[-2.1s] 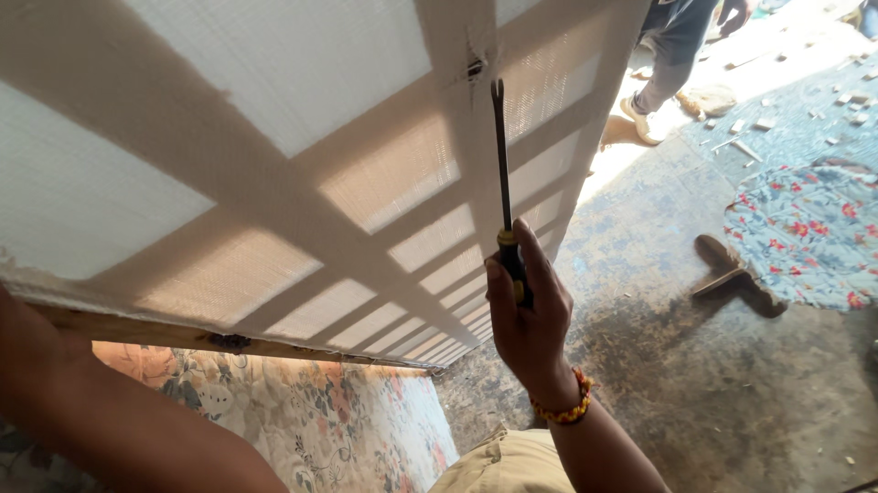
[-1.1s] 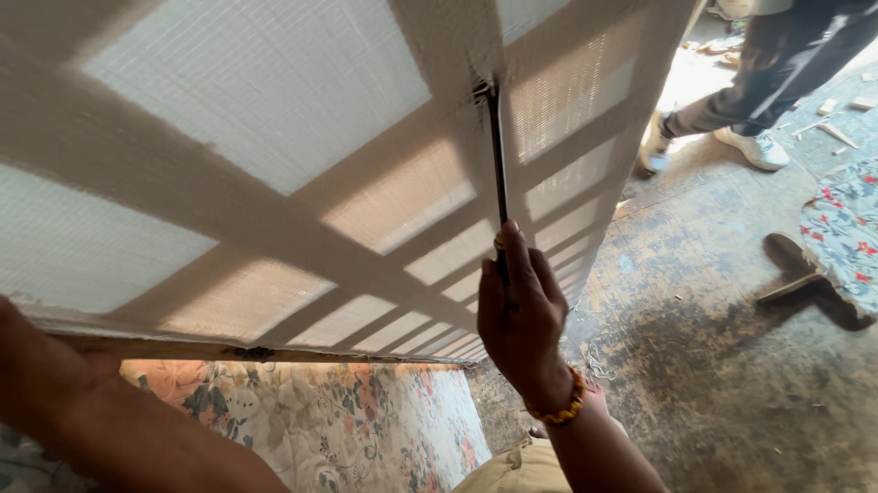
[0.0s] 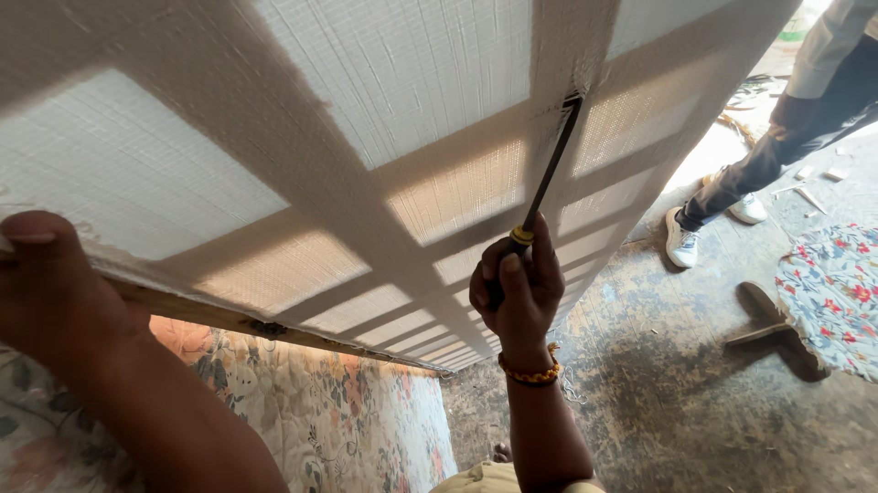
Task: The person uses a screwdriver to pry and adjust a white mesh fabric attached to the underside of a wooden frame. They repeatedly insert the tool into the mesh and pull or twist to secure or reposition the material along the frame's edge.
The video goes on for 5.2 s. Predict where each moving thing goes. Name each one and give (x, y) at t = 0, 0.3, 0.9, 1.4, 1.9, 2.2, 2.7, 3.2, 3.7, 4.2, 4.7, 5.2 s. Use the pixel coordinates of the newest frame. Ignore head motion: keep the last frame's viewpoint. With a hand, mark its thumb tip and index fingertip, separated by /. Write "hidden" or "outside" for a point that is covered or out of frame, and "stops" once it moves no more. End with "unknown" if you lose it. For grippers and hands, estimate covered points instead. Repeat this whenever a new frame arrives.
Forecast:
forked-tip screwdriver with black and yellow handle: (535, 205) (540, 192) (548, 199) (582, 204) (555, 199) (553, 193) (540, 198) (553, 201) (556, 194) (553, 191) (557, 196) (561, 189)
left hand: (30, 222)/(44, 247) (36, 217)/(63, 243) (277, 239)/(226, 223) (529, 75)/(537, 83) (519, 81)/(523, 93) (522, 80)/(524, 95) (522, 73)/(522, 93) (518, 76)/(520, 86) (523, 75)/(526, 86) (519, 71)/(524, 83) (520, 77)/(523, 81) (517, 95)/(531, 81)
right hand: (507, 257)/(533, 211) (511, 239)/(542, 202) (541, 250)/(558, 212) (602, 268)/(602, 221) (560, 261)/(573, 221) (555, 255)/(568, 212) (558, 245)/(533, 240) (565, 249)/(545, 224) (560, 238)/(543, 220) (574, 217)/(539, 229) (560, 230)/(558, 215) (562, 222)/(561, 206)

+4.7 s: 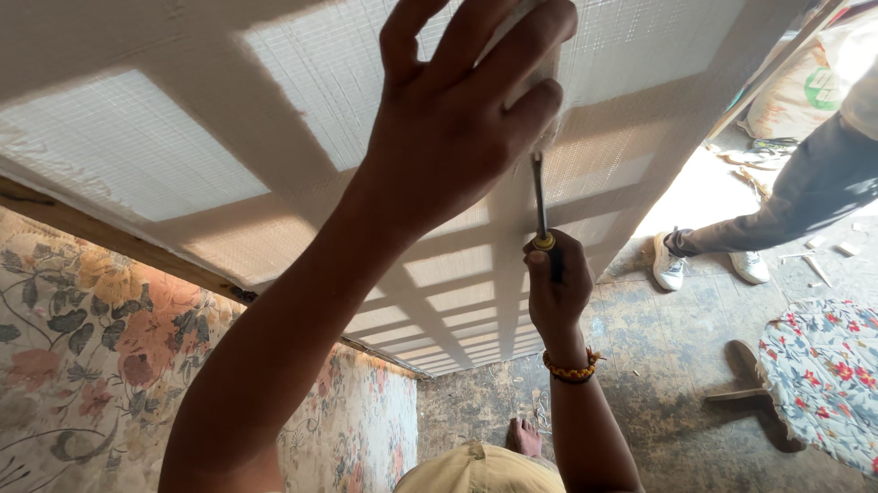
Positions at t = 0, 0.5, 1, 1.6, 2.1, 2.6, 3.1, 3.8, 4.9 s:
forked-tip screwdriver with black and yellow handle: (542, 219) (547, 213) (548, 209) (536, 214) (538, 213) (531, 222) (559, 250) (597, 300) (658, 381)
left hand: (510, 106)/(512, 110) (506, 122)/(519, 112) (502, 123)/(518, 112) (504, 124)/(520, 114) (508, 129)/(525, 114) (510, 131)/(530, 114) (536, 132)/(535, 129) (557, 115)/(549, 106) (570, 373)/(572, 367)
right hand: (539, 251)/(540, 237) (543, 244)/(546, 229) (543, 241)/(545, 228) (551, 237)/(517, 255) (536, 247)/(513, 248) (539, 253)/(510, 289) (565, 281)/(534, 282) (601, 327)/(577, 330) (648, 386)/(642, 377)

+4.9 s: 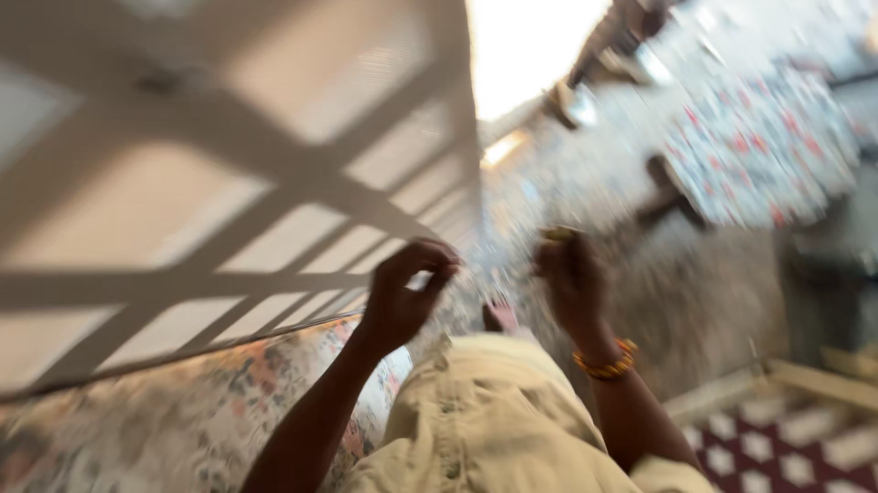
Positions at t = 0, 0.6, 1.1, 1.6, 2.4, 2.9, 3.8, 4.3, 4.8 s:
forked-tip screwdriver with black and yellow handle: (557, 238) (472, 329) (457, 309) (458, 313) (430, 304) (449, 260) (397, 263) (362, 227) (349, 317)
left hand: (459, 276)/(457, 269) (492, 319)/(489, 313) (476, 332)/(473, 325) (470, 337)/(469, 330) (463, 321)/(466, 297) (316, 276)/(297, 276) (30, 228)/(38, 246) (54, 275)/(61, 280) (80, 285)/(80, 254)
right hand: (548, 249)/(542, 241) (513, 300)/(499, 302) (585, 382)/(593, 394) (874, 98)/outside (456, 354)/(448, 329) (469, 313)/(470, 286) (430, 311)/(422, 272) (419, 265)/(403, 219) (419, 373)/(397, 314)

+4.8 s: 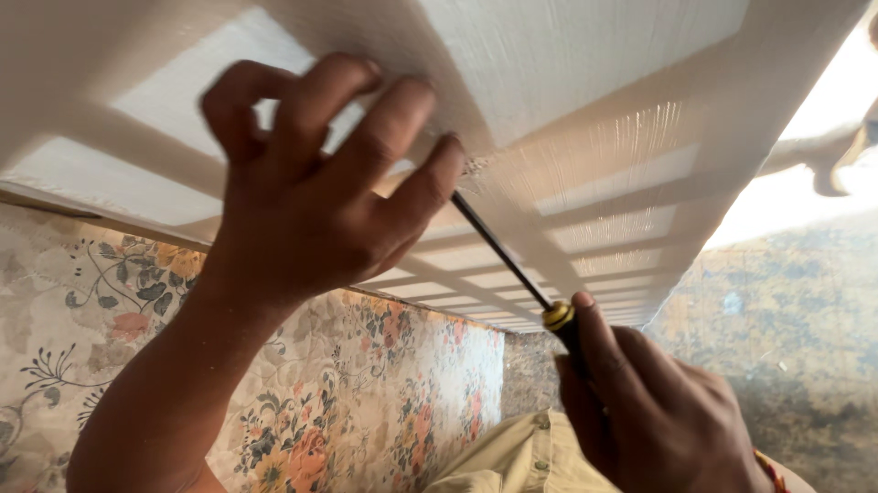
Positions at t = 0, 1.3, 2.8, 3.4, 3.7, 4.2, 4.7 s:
forked-tip screwdriver with black and yellow handle: (531, 288) (526, 248) (520, 263) (554, 219) (558, 226) (527, 230) (526, 218)
left hand: (410, 169)/(427, 150) (378, 158)/(406, 115) (393, 144)/(403, 143) (79, 198)/outside (42, 170)/(58, 157) (24, 177)/(75, 166) (28, 157)/(74, 181)
right hand: (562, 365)/(574, 307) (558, 322)/(563, 251) (547, 334)/(557, 269) (569, 304)/(587, 248) (564, 306)/(578, 254) (539, 304)/(550, 261) (535, 263)/(543, 231)

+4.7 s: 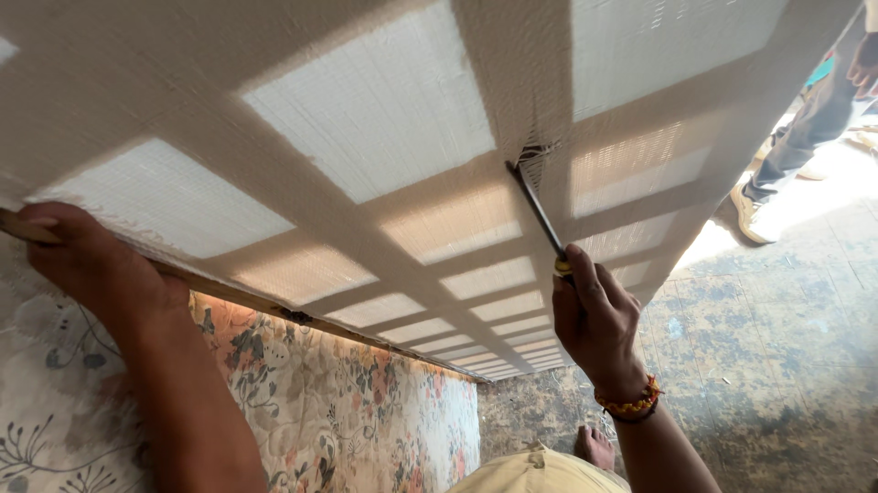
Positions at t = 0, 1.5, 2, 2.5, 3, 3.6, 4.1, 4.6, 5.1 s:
forked-tip screwdriver with black and yellow handle: (551, 237) (550, 240) (548, 248) (562, 240) (563, 244) (544, 226) (528, 218) (528, 259) (536, 232)
left hand: (43, 208)/(83, 233) (53, 213)/(42, 192) (48, 225)/(69, 183) (52, 234)/(71, 188) (59, 237)/(74, 193) (67, 234)/(88, 191) (72, 215)/(90, 174) (79, 203)/(101, 165) (74, 210)/(96, 176)
right hand: (561, 275)/(570, 245) (565, 284)/(572, 294) (557, 299)/(572, 279) (574, 301)/(594, 258) (574, 305)/(594, 263) (536, 261)/(547, 245) (517, 264)/(517, 252) (540, 278)/(511, 302) (533, 275)/(540, 277)

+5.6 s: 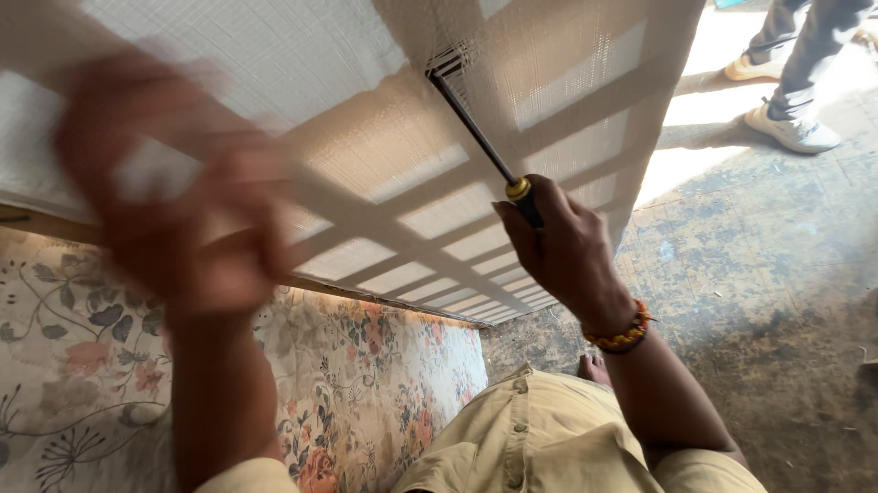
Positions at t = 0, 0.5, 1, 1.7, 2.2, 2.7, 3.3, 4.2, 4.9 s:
forked-tip screwdriver with black and yellow handle: (498, 163) (512, 164) (540, 154) (561, 155) (605, 217) (399, 233) (359, 225) (355, 234) (336, 263)
left hand: (311, 147)/(289, 94) (404, 84)/(422, 56) (422, 84)/(447, 48) (369, 79)/(410, 24) (305, 158)/(228, 108) (343, 221)/(302, 192) (323, 240)/(282, 217) (314, 242)/(260, 218) (310, 236)/(248, 221)
right hand: (499, 208)/(509, 198) (530, 204)/(541, 184) (565, 192)/(580, 170) (601, 199)/(613, 159) (608, 265)/(616, 227) (427, 279)/(415, 234) (376, 270)/(368, 228) (380, 300)/(369, 246) (357, 322)/(352, 270)

